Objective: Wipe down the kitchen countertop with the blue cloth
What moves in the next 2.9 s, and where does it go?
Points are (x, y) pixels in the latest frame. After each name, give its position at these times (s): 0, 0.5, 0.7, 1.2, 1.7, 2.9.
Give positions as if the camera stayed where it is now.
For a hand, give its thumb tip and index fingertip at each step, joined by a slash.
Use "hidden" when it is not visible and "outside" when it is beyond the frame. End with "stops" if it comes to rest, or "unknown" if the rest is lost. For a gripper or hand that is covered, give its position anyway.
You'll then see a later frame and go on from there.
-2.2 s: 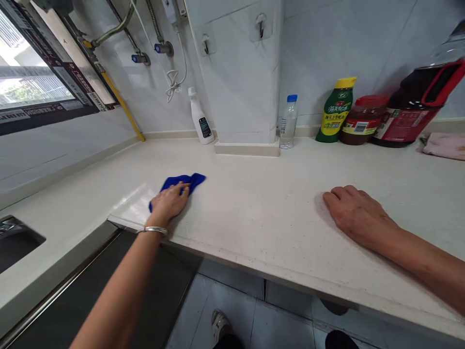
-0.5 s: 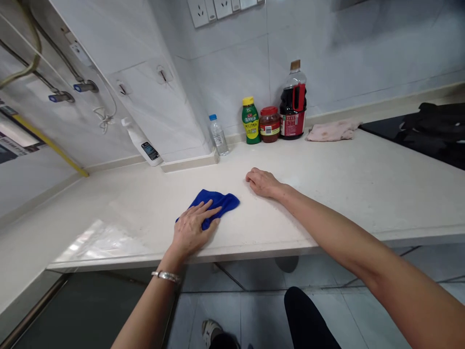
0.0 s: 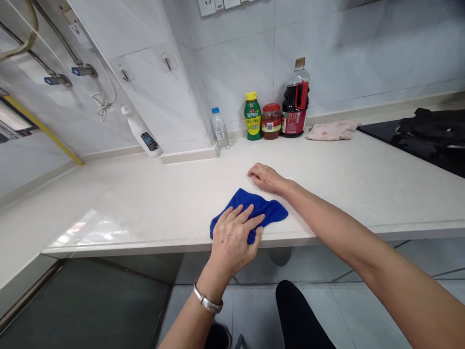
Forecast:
blue cloth: (247, 213) (196, 205) (193, 202) (142, 208) (125, 208) (148, 204)
left hand: (259, 228)/(264, 216) (199, 212)/(201, 208) (194, 208)/(197, 204) (149, 212)/(148, 208) (137, 207)/(138, 203) (162, 208)/(164, 199)

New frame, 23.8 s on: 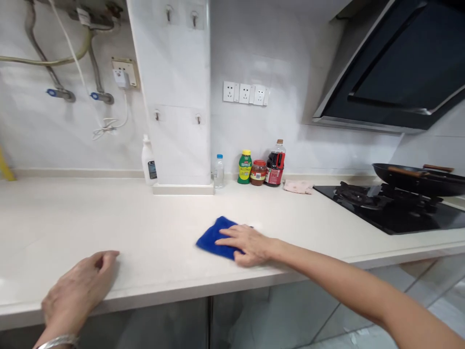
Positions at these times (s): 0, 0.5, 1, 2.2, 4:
blue cloth: (222, 238) (245, 206) (158, 206) (258, 266) (294, 235)
left hand: (113, 256)/(112, 257) (112, 262)/(120, 262) (108, 265)/(121, 265) (45, 265)/(68, 261) unknown
right hand: (235, 255)/(217, 242) (234, 214)/(240, 211) (144, 216)/(150, 211) (269, 288)/(243, 273) (303, 252)/(288, 239)

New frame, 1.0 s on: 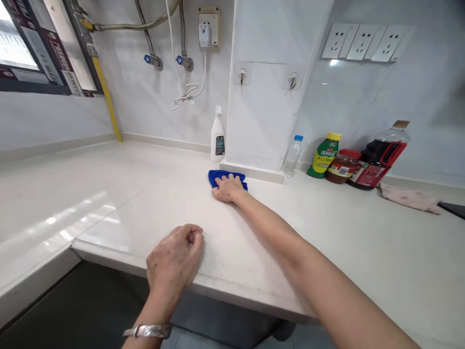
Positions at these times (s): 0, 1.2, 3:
blue cloth: (227, 180) (392, 311) (446, 277)
left hand: (194, 233)/(201, 235) (148, 218)/(162, 217) unknown
right hand: (215, 188)/(218, 184) outside/(367, 312) outside/(428, 278)

